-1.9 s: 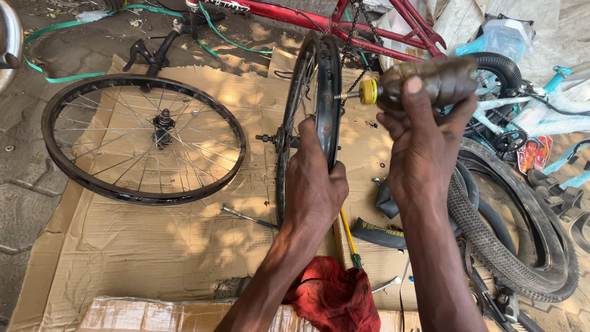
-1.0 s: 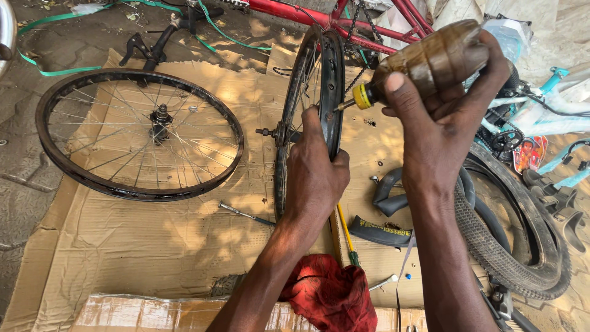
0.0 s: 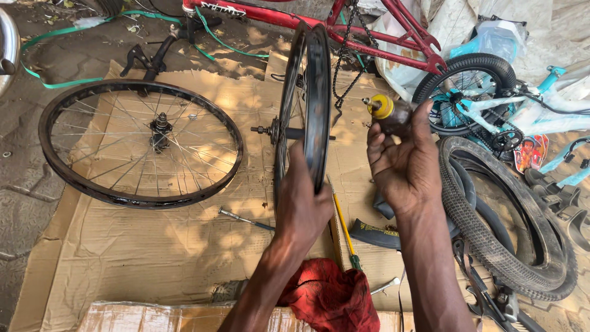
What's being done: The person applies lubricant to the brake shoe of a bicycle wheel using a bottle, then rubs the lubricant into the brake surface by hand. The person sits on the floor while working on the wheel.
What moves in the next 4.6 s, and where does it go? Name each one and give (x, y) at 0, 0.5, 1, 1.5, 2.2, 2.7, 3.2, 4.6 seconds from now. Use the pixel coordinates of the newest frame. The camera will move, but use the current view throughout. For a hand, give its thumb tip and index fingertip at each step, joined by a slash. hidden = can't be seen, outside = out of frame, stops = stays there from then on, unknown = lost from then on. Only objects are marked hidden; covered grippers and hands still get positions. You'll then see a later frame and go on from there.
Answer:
black spoked bicycle wheel with long axle: (302, 127) (311, 142) (310, 142) (310, 142) (310, 139) (311, 137) (306, 128) (307, 134)
plastic oil bottle with yellow cap: (395, 113) (429, 53) (423, 50) (427, 67) (415, 92) (419, 86) (413, 107) (411, 62)
left hand: (321, 186)/(302, 147) (340, 162)/(323, 130) (342, 160)/(325, 128) (344, 159)/(326, 131) (346, 150)/(329, 125) (347, 139)/(328, 115) (322, 184)/(301, 128) (336, 140)/(320, 108)
right hand: (430, 106)/(392, 111) (403, 59)/(489, 27) (394, 73)/(487, 26) (393, 104)/(482, 50) (384, 110)/(473, 59) (388, 107)/(478, 64) (432, 96)/(419, 97) (381, 84)/(463, 36)

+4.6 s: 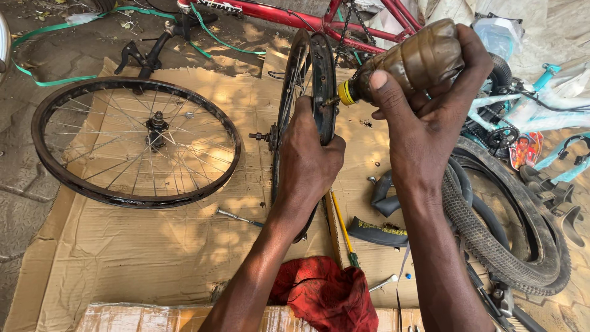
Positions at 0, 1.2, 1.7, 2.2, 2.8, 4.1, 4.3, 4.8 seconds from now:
black spoked bicycle wheel with long axle: (304, 135) (301, 140) (302, 137) (300, 135) (301, 133) (289, 136) (298, 138) (301, 139)
plastic oil bottle with yellow cap: (407, 63) (426, 69) (404, 45) (399, 70) (403, 73) (410, 101) (410, 75) (406, 58)
left hand: (334, 141)/(317, 108) (323, 166)/(312, 128) (327, 162)/(315, 122) (326, 156)/(313, 120) (332, 146)/(316, 109) (312, 176)/(287, 134) (320, 165)/(299, 118) (329, 164)/(303, 116)
right hand: (378, 85)/(459, 37) (413, 66)/(481, 41) (367, 60)/(457, 13) (367, 85)/(451, 34) (375, 92)/(457, 44) (421, 99)/(427, 92) (399, 84)/(458, 57) (378, 88)/(461, 38)

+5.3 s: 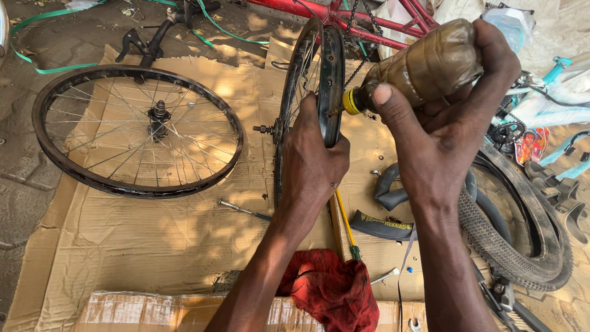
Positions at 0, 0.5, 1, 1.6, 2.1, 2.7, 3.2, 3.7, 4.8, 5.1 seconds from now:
plastic oil bottle with yellow cap: (419, 66) (423, 62) (440, 74) (431, 46) (438, 61) (416, 83) (407, 90) (423, 112) (423, 33) (421, 43)
left hand: (336, 142)/(315, 101) (360, 127)/(327, 98) (324, 182)/(309, 145) (338, 175)/(314, 130) (337, 167)/(313, 124) (337, 150)/(320, 119) (333, 150)/(316, 120) (321, 187)/(294, 135) (338, 169)/(309, 122) (341, 165)/(311, 118)
right hand: (379, 100)/(475, 43) (391, 86)/(489, 41) (436, 77)/(485, 59) (394, 74)/(490, 32) (404, 91)/(502, 43) (380, 110)/(472, 60) (372, 113)/(461, 67) (442, 104)/(445, 98) (387, 80)/(478, 22) (388, 84)/(477, 24)

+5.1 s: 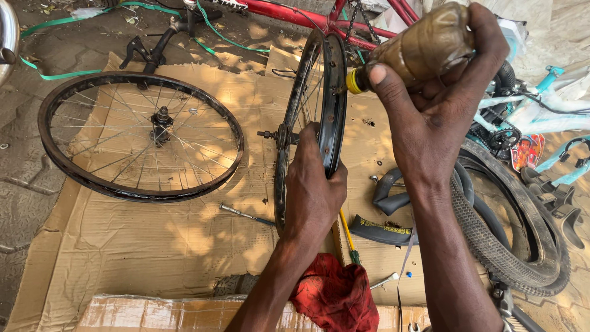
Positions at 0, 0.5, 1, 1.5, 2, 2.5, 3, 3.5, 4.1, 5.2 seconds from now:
black spoked bicycle wheel with long axle: (310, 133) (306, 129) (304, 123) (305, 120) (315, 109) (316, 125) (312, 124) (312, 123) (312, 121) (313, 112)
plastic oil bottle with yellow cap: (415, 50) (408, 67) (411, 73) (404, 73) (415, 97) (431, 50) (418, 38) (417, 59) (418, 69) (424, 102)
left hand: (339, 167)/(310, 121) (335, 159)/(313, 120) (337, 130)/(313, 104) (341, 126)/(318, 100) (324, 168)/(316, 121) (339, 173)/(313, 131) (336, 171)/(311, 132) (337, 167)/(316, 134) (336, 161)/(316, 131) (324, 181)/(310, 156)
right hand: (384, 89)/(467, 33) (375, 98)/(460, 49) (381, 99)/(468, 51) (380, 97)/(462, 53) (435, 88)/(424, 88) (416, 55)/(491, 27) (393, 50)/(477, 9) (388, 74)/(475, 31) (392, 92)/(472, 49) (435, 96)/(441, 95)

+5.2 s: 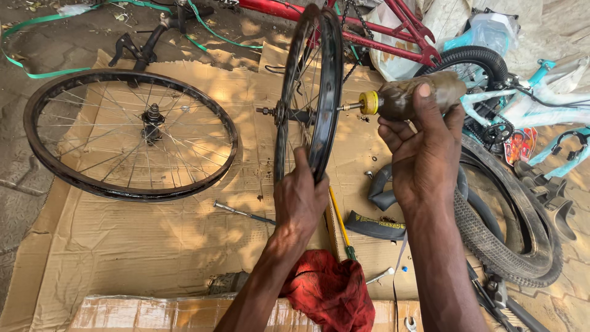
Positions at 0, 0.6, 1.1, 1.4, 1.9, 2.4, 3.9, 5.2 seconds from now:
black spoked bicycle wheel with long axle: (308, 111) (315, 128) (316, 127) (314, 125) (313, 124) (307, 107) (308, 126) (313, 127)
plastic oil bottle with yellow cap: (417, 98) (430, 54) (432, 53) (424, 69) (420, 79) (420, 97) (415, 64) (514, 209)
left hand: (320, 180)/(306, 155) (340, 164)/(322, 136) (341, 164)/(324, 133) (338, 157)/(321, 127) (338, 157)/(317, 124) (320, 167)/(300, 123) (330, 164)/(312, 132) (314, 136)/(310, 96)
right hand: (428, 92)/(434, 91) (403, 70)/(488, 37) (403, 90)/(490, 39) (399, 89)/(478, 47) (387, 104)/(473, 61) (434, 91)/(442, 88) (387, 87)/(472, 48) (503, 220)/(523, 210)

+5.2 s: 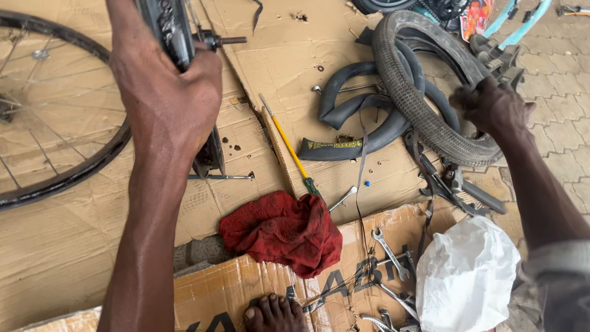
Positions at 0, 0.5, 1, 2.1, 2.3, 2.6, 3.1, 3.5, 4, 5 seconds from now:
black spoked bicycle wheel with long axle: (189, 46) (180, 46) (174, 47) (173, 101) (174, 96) (159, 95) (168, 91) (174, 91) (169, 111) (150, 90)
plastic oil bottle with yellow cap: (470, 98) (458, 104) hidden (511, 170) (489, 184) stops
red rag: (284, 232) (284, 232) (284, 232) (284, 232) (284, 232) (263, 236) (246, 240) (285, 225) (274, 217) (274, 217)
white plastic bag: (466, 275) (466, 275) (466, 275) (466, 275) (466, 275) (466, 275) (466, 275) (466, 275) (477, 296) (509, 279)
right hand: (459, 111)/(479, 94) (430, 110)/(451, 98) (426, 112)/(444, 88) (404, 216)/(405, 185) (386, 223)/(386, 190) (295, 245)/(287, 226) (255, 240)/(270, 236) (310, 217)/(307, 212) (444, 291)/(452, 263) (440, 266)/(453, 260)

